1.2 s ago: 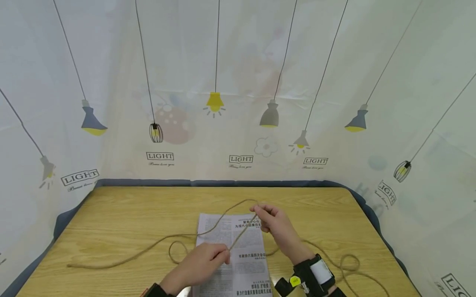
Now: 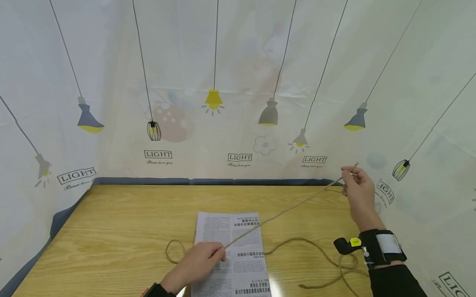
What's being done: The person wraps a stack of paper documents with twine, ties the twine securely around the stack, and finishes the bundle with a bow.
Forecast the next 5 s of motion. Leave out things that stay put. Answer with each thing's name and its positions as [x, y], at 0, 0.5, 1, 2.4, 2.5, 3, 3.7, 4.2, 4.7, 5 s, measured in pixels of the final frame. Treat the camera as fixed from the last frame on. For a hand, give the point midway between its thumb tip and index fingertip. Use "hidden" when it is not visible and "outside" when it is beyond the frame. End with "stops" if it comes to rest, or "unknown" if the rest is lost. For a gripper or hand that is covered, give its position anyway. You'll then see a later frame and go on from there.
brown jute twine: [238, 238] [241, 240] [241, 237] [238, 238] [238, 238] [238, 231] [239, 230] [239, 228] [255, 227] [265, 235]
left hand: [226, 250] [233, 250] [239, 244] [221, 234] [221, 235] [218, 235] [216, 236] [218, 236] [249, 229] [261, 230]
right hand: [336, 170] [318, 199] [264, 232] [308, 224] [307, 224] [305, 222] [319, 245] [305, 238] [276, 230] [269, 231]

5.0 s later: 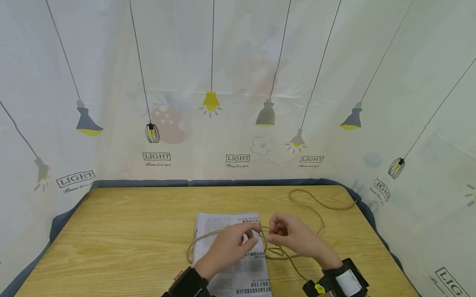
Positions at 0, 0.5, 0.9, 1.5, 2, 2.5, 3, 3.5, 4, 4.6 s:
brown jute twine: [263, 234] [264, 235] [262, 233] [246, 228] [246, 227] [235, 229] [233, 238] [227, 238] [225, 243] [224, 244]
left hand: [260, 229] [262, 238] [262, 243] [272, 261] [239, 237] [213, 232] [217, 239] [219, 238] [219, 237] [220, 244]
right hand: [268, 230] [283, 244] [296, 250] [304, 208] [286, 207] [270, 210] [252, 215] [235, 228] [230, 237] [229, 237]

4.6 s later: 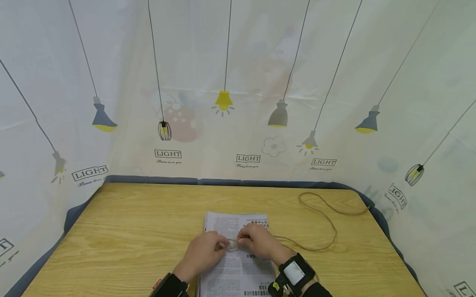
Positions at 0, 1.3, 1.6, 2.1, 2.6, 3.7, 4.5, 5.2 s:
left hand: [229, 244] [229, 248] [216, 244] [142, 244] unknown
right hand: [238, 238] [289, 237] [292, 233] [299, 235] [299, 237] [285, 228] [277, 233] [273, 235]

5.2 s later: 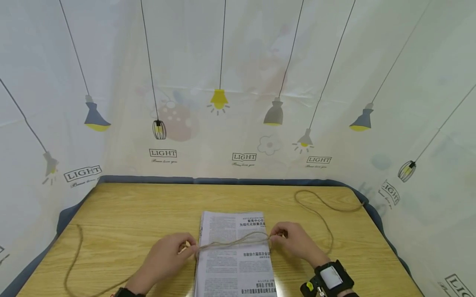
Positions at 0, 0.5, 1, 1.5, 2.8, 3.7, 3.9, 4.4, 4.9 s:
brown jute twine: [235, 243] [234, 249] [234, 253] [234, 254] [238, 244] [239, 243] [242, 241] [243, 237] [245, 242]
left hand: [200, 244] [176, 240] [168, 243] [165, 245] [182, 281] unknown
right hand: [269, 233] [278, 242] [279, 247] [279, 248] [264, 216] [252, 212] [257, 215] [276, 224] [284, 251]

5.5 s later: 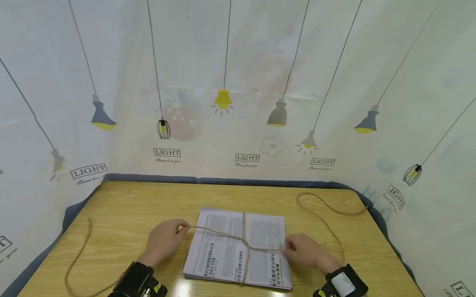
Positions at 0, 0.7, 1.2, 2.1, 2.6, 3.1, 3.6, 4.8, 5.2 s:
left hand: [193, 225] [180, 238] [183, 239] [185, 238] [191, 235] [194, 234] [197, 235] [199, 229] [201, 234]
right hand: [284, 249] [276, 240] [273, 246] [277, 245] [280, 241] [280, 243] [279, 238] [277, 234] [277, 234]

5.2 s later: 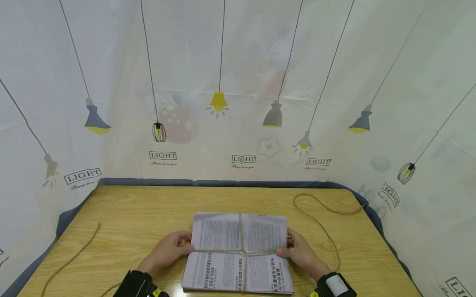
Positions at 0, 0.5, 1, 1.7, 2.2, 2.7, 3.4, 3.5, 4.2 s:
brown jute twine: [243, 252] [243, 252] [245, 253] [245, 254] [247, 253] [248, 245] [246, 221] [245, 224] [243, 246]
stack of printed papers: [239, 251] [239, 251] [240, 252] [240, 253] [242, 253] [242, 245] [244, 226] [244, 226] [240, 245]
left hand: [198, 237] [199, 238] [200, 239] [200, 243] [200, 243] [200, 236] [196, 220] [195, 222] [200, 237]
right hand: [275, 235] [274, 237] [276, 240] [276, 240] [278, 239] [280, 231] [281, 214] [283, 215] [280, 233]

